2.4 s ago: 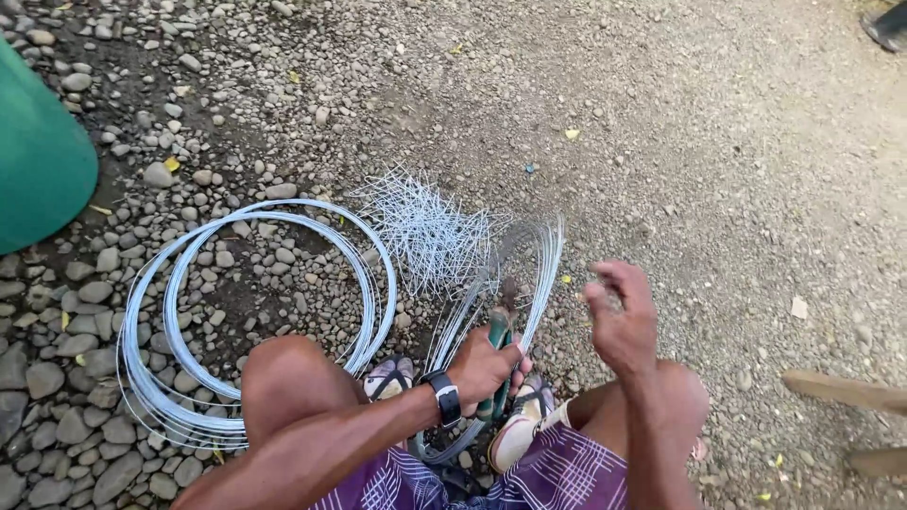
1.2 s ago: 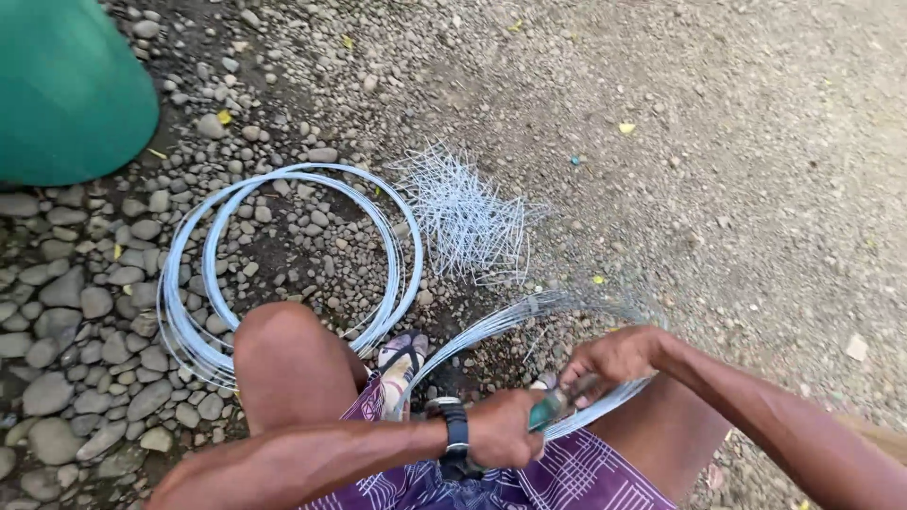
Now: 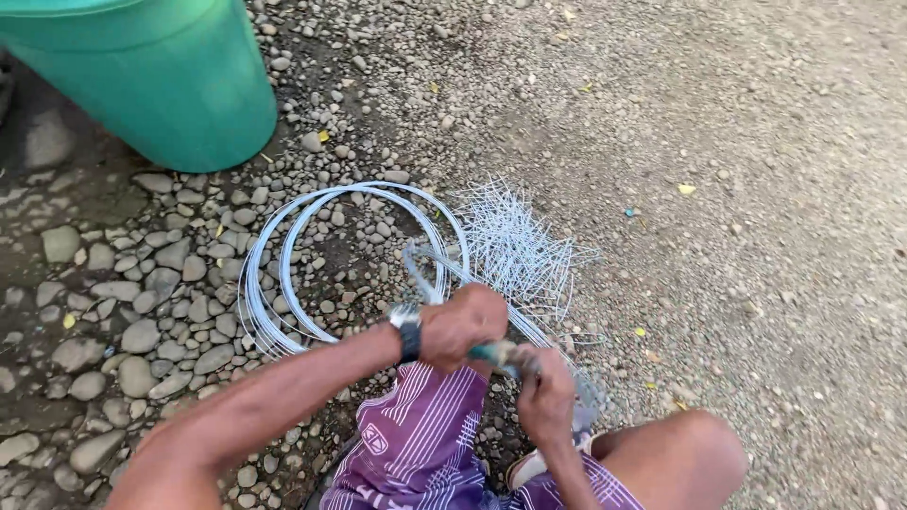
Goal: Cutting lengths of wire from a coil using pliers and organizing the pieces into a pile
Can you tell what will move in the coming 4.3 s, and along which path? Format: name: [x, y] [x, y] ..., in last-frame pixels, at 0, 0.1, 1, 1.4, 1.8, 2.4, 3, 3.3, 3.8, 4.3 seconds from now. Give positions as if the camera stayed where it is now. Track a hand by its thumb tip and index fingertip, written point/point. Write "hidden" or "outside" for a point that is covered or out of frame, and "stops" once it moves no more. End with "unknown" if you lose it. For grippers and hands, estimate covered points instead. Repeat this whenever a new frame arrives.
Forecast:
green-handled pliers: [502, 356] [479, 372] [497, 342] [495, 368] [491, 367] [489, 332] [484, 340] [482, 345] [487, 356] [506, 347]
loose coil of silver wire: [503, 340] [494, 342] [477, 329] [482, 335] [481, 336] [475, 334] [478, 329] [475, 327] [479, 329] [472, 332]
left hand: [485, 342]/[481, 345] [448, 358]/[466, 351] [475, 347]/[481, 338] [471, 363]/[475, 365] [468, 370]/[471, 369] [475, 343]/[475, 340] [475, 350]/[473, 349] [474, 354]/[476, 351] [480, 369]/[485, 356] [493, 355]/[492, 346]
right hand: [530, 361]/[520, 349] [506, 381]/[493, 366] [494, 355]/[488, 358] [504, 370]/[503, 373] [510, 370]/[507, 373] [519, 341]/[503, 348] [534, 336]/[526, 342] [529, 348]/[529, 346] [506, 362]/[498, 371] [530, 353]/[522, 362]

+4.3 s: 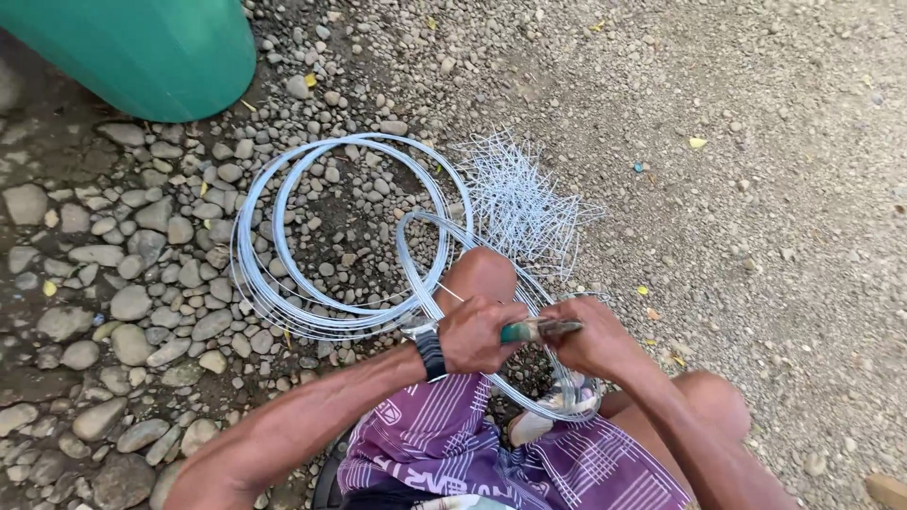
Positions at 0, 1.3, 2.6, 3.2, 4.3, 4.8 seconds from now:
green-handled pliers: [533, 330] [536, 325] [518, 352] [460, 390] [397, 312] [391, 319]
loose coil of silver wire: [496, 315] [492, 314] [490, 309] [478, 312] [493, 311] [513, 293]
left hand: [519, 339]/[518, 330] [508, 331]/[505, 330] [503, 347]/[502, 341] [451, 376]/[465, 367] [408, 296]/[417, 301] [399, 299]/[404, 305]
right hand: [557, 336]/[550, 345] [552, 350]/[541, 327] [548, 362]/[534, 351] [525, 364]/[513, 344] [381, 263]/[411, 243] [482, 258]/[470, 246]

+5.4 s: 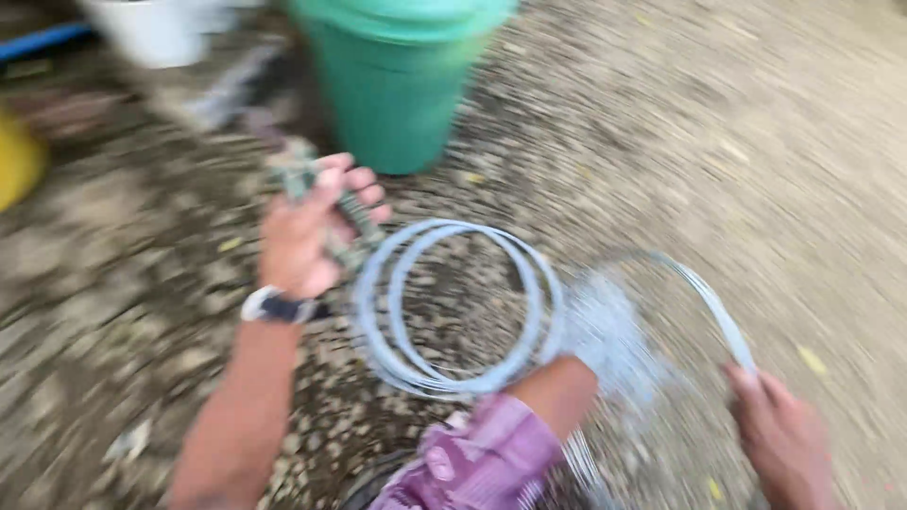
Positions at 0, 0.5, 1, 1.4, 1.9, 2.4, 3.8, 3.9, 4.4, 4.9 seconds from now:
green-handled pliers: [312, 195] [681, 265] [791, 402] [811, 454] [786, 331] [473, 366] hidden hidden hidden hidden
loose coil of silver wire: [659, 375] [764, 444] [788, 508] [771, 483] [716, 486] outside [749, 509] [745, 500] [730, 504] [717, 490]
left hand: [336, 187]/[340, 173] [684, 289]/[683, 278] [771, 438]/[768, 438] [814, 490]/[776, 481] [797, 345]/[785, 362] [485, 383]/[467, 379] [782, 484]/[805, 488] [783, 488]/[803, 487] [776, 467]/[778, 477] [759, 486]/[754, 485]
right hand: [737, 377]/[721, 384] outside outside outside/[817, 483] outside outside [805, 506]/[812, 494] [806, 507]/[812, 499] [774, 503]/[780, 494] [751, 500]/[761, 498]

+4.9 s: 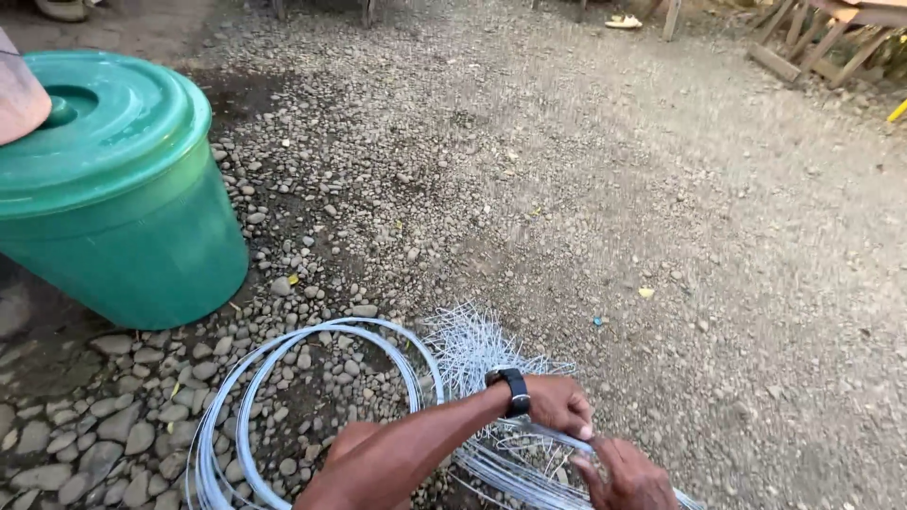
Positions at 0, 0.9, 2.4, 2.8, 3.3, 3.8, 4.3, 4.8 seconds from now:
loose coil of silver wire: [560, 465] [546, 469] [558, 506] [571, 484] [559, 450] [553, 450] [554, 459] [551, 460]
left hand: [584, 438]/[582, 439] [573, 448]/[578, 451] [550, 508]/outside [578, 454]/[593, 439] [567, 428]/[579, 411] [578, 420]/[580, 414] [570, 435]/[566, 438] [544, 437]/[546, 411]
right hand: [585, 455]/[592, 446] [583, 460]/[590, 454] outside [589, 456]/[601, 463] [607, 418]/[605, 432] [604, 420]/[595, 428] [590, 439]/[589, 422] [581, 445]/[584, 456]

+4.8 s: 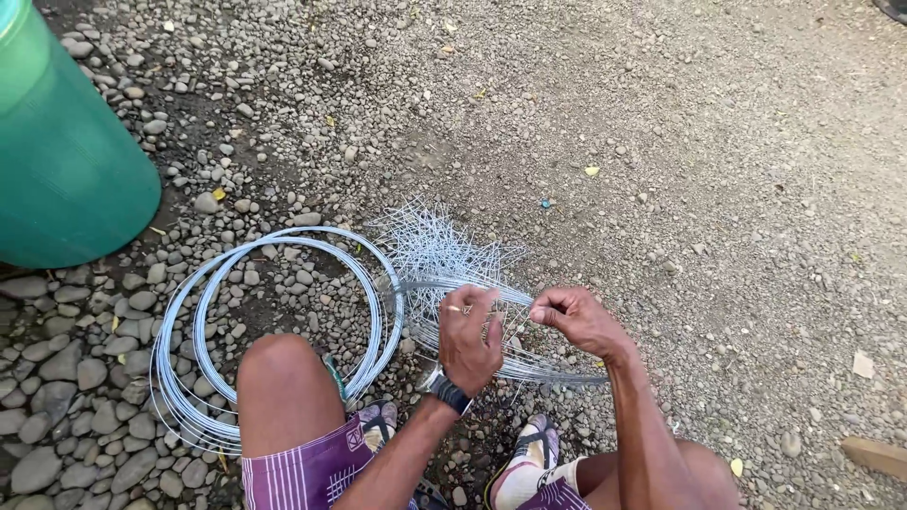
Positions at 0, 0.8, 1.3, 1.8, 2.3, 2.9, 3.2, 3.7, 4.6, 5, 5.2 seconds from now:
left hand: [495, 310]/[497, 286] [526, 313]/[513, 308] [499, 277]/[496, 284] [506, 281]/[500, 281] [511, 283]/[499, 289] [504, 289]/[509, 300] [499, 297]/[506, 315] [498, 329]/[510, 323] [481, 347]/[505, 360] [503, 322]/[497, 349] [502, 337]/[490, 355]
right hand: [530, 313]/[533, 321] [530, 304]/[535, 310] [520, 281]/[523, 288] [531, 289]/[535, 292] [527, 289]/[530, 296] [525, 294]/[528, 301] [526, 299]/[530, 310] [525, 302]/[533, 319] [524, 323]/[535, 343] [516, 325]/[514, 342] [511, 333]/[506, 357]

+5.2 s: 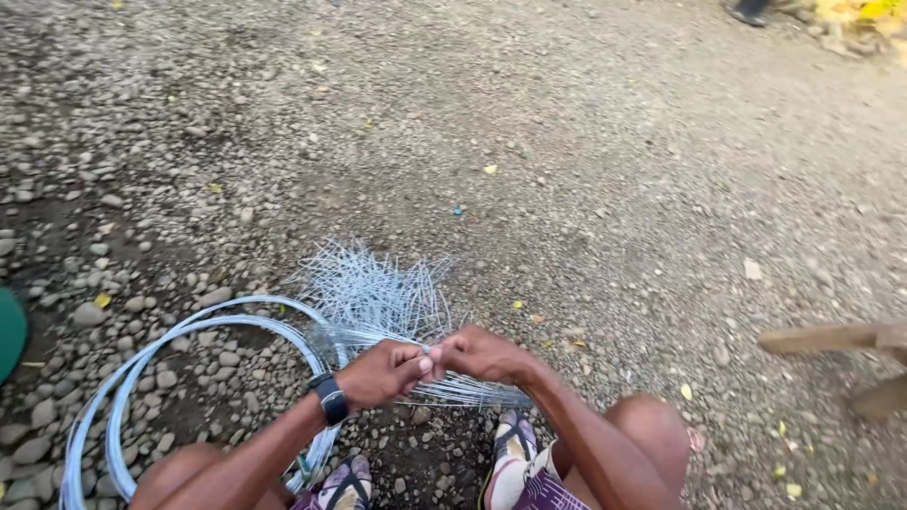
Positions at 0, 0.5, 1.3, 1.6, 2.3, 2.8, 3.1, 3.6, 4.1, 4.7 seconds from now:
loose coil of silver wire: [422, 367] [423, 379] [411, 363] [405, 369] [417, 341] [433, 328] [437, 305] [390, 301] [365, 350] [308, 373]
left hand: [426, 364]/[419, 386] [399, 375]/[391, 393] [388, 346]/[405, 342] [385, 341]/[392, 346] [438, 295]/[427, 288] [442, 287]/[430, 287] [451, 270]/[436, 263] [394, 241]/[369, 236] [298, 289]/[282, 294] [222, 384]/[191, 392]
right hand: [434, 358]/[437, 382] [419, 370]/[431, 388] [439, 342]/[431, 339] [444, 351]/[430, 350] [465, 311]/[467, 303] [484, 313]/[488, 300] [496, 314]/[509, 310] [485, 280]/[504, 289] [405, 216]/[447, 237] [321, 226]/[371, 259]

